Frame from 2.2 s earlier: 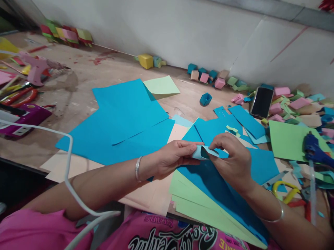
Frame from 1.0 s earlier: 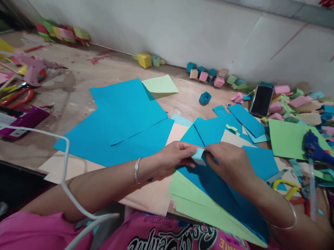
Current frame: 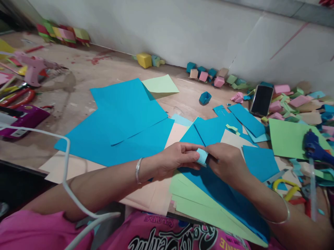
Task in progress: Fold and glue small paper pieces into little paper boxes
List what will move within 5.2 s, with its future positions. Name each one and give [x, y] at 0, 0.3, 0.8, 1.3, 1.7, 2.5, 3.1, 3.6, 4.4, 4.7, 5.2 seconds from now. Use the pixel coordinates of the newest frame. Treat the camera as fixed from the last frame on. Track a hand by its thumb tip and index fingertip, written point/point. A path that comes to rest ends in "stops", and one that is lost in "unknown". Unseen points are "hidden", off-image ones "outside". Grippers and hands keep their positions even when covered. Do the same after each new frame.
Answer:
light blue paper box: [202, 157] [200, 155] [201, 156] [200, 155] [200, 147] [189, 150] [189, 156] [192, 166] [193, 171] [197, 169] [191, 158]
small green paper strip: [232, 128] [232, 128] [232, 128] [232, 128] [232, 128] [232, 128] [214, 144] [204, 155] [199, 154] [194, 155] [191, 146]
left hand: [203, 155]/[207, 149] [202, 153]/[203, 146] [203, 154]/[204, 147] [201, 155]/[203, 146] [199, 149]/[198, 137] [193, 160]/[200, 141] [201, 158]/[200, 156] [201, 151]/[201, 159] [206, 168]/[203, 162] [210, 163]/[202, 160] [201, 151]/[198, 147]
right hand: [209, 152]/[207, 159] [210, 151]/[202, 151] [211, 152]/[202, 151] [209, 153]/[203, 156] [211, 146]/[204, 142] [242, 125]/[239, 122] [219, 144]/[216, 141] [209, 155]/[208, 151] [205, 162]/[205, 160] [221, 166]/[215, 163] [317, 151]/[326, 145]

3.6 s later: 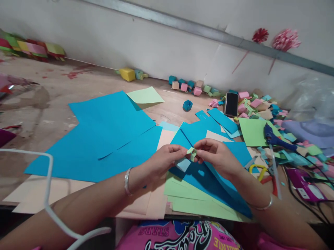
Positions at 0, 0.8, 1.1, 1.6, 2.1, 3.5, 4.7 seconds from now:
light blue paper box: [183, 165] [184, 169] [188, 167] [181, 159] [178, 156] [173, 150] [176, 156]
small green paper strip: [192, 153] [188, 153] [185, 155] [181, 148] [181, 139] [179, 135] [183, 143]
blue hot glue gun: [273, 138] [273, 138] [273, 138] [271, 136] [303, 127] [213, 153] [211, 159]
left hand: [189, 150]/[190, 158] [195, 164]/[192, 160] [197, 159]/[191, 159] [189, 151]/[186, 148] [187, 145]/[180, 140] [176, 137]/[174, 140] [182, 144]/[181, 145]
right hand: [196, 153]/[195, 150] [193, 159]/[193, 158] [207, 160]/[201, 159] [274, 139]/[278, 133] [306, 132]/[308, 127] [211, 165]/[205, 162] [209, 171]/[205, 167]

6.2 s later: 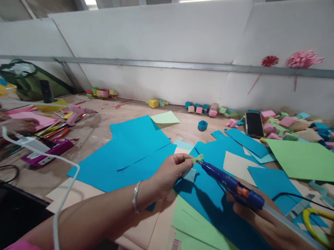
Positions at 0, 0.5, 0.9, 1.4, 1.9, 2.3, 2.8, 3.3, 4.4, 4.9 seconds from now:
light blue paper box: [189, 174] [189, 174] [189, 174] [190, 174] [191, 176] [190, 176] [192, 170] [193, 171] [201, 171] [207, 183]
small green paper strip: [197, 159] [197, 158] [197, 158] [197, 158] [198, 159] [197, 159] [199, 154] [197, 151] [225, 183] [221, 183]
blue hot glue gun: [234, 186] [234, 186] [234, 186] [235, 186] [236, 186] [235, 186] [313, 137] [326, 174] stops
left hand: [197, 161]/[195, 163] [197, 161]/[195, 164] [196, 160]/[194, 163] [196, 161]/[194, 163] [198, 163]/[195, 164] [197, 162]/[195, 164] [197, 159]/[193, 159] [196, 159]/[193, 159] [200, 167]/[196, 156] [211, 187]/[209, 164]
right hand: [236, 211]/[230, 200] [233, 203]/[235, 205] [235, 207]/[234, 206] [235, 207]/[231, 201] [235, 208]/[230, 203] [235, 205]/[233, 205] [296, 146]/[294, 146] outside/[328, 154] [228, 189]/[231, 190] [226, 191]/[228, 191]

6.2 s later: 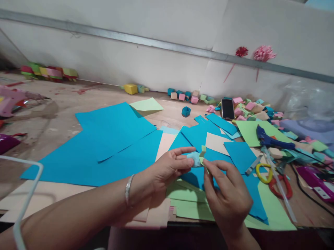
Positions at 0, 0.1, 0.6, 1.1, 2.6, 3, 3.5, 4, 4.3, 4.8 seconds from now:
light blue paper box: [194, 159] [194, 159] [194, 160] [193, 157] [191, 155] [187, 145] [178, 114] [176, 116] stops
small green paper strip: [202, 156] [202, 156] [202, 155] [201, 154] [198, 154] [192, 148] [186, 135] [182, 125] [180, 119] [180, 119]
left hand: [197, 162]/[194, 148] [197, 161]/[194, 149] [198, 162]/[194, 151] [198, 161]/[193, 148] [193, 160]/[190, 148] [188, 147]/[187, 138] [174, 112]/[178, 112] [171, 116]/[176, 115] [169, 112]/[177, 111] [198, 121]/[196, 116]
right hand: [209, 171]/[204, 162] [209, 171]/[204, 163] [207, 171]/[201, 162] [207, 169]/[199, 159] [209, 173]/[195, 155] [227, 179]/[215, 163] [225, 196]/[217, 188] stops

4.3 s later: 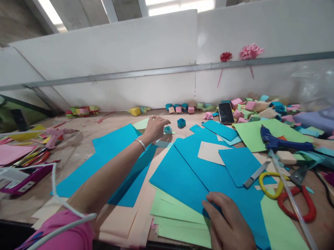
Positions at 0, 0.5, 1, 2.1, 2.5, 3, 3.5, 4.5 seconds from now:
small blue paper rectangle: [196, 129] [196, 129] [199, 124] [181, 159] [182, 158] [182, 157] hidden hidden
squarish blue paper piece: [240, 165] [240, 165] [240, 165] [233, 157] [238, 164] [238, 116] [185, 161] [189, 172]
long blue paper rectangle: [220, 131] [220, 131] [220, 131] [220, 131] [220, 131] [220, 131] [220, 131] [221, 116]
left hand: [162, 127]/[170, 125] [194, 130]/[192, 125] [199, 122]/[196, 118] [177, 159]/[176, 156] [178, 161]/[176, 157] [178, 160]/[176, 156] [173, 148]/[172, 145] [182, 178]/[191, 167]
right hand: [212, 215]/[203, 206] [213, 215]/[202, 206] [212, 214]/[204, 206] [237, 169]/[229, 159] [243, 160]/[227, 145] [253, 114]/[246, 116] [196, 146]/[199, 151] [235, 115]/[237, 113]

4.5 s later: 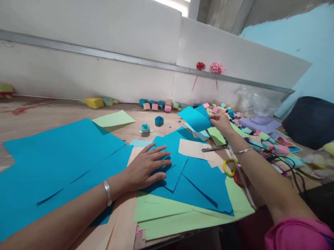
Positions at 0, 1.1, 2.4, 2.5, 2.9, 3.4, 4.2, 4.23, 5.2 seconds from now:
squarish blue paper piece: [173, 169] [170, 183] hidden hidden hidden hidden hidden hidden hidden
long blue paper rectangle: [196, 118] [177, 162] [178, 165] [182, 168] [183, 173] [186, 169] [187, 172] [187, 172] [196, 187]
left hand: [167, 177]/[174, 164] [168, 174]/[168, 151] [164, 167]/[167, 166] [164, 167]/[168, 167] [165, 162]/[164, 162] [163, 165]/[166, 144] [167, 163]/[168, 162] [167, 163]/[167, 162] [176, 176]/[170, 180]
right hand: [207, 117]/[208, 116] [205, 152]/[199, 147] [198, 189]/[197, 177] [202, 185]/[204, 185] [201, 180]/[204, 160] [202, 177]/[203, 162] [204, 174]/[203, 171] [205, 174]/[204, 172] [221, 168]/[216, 166]

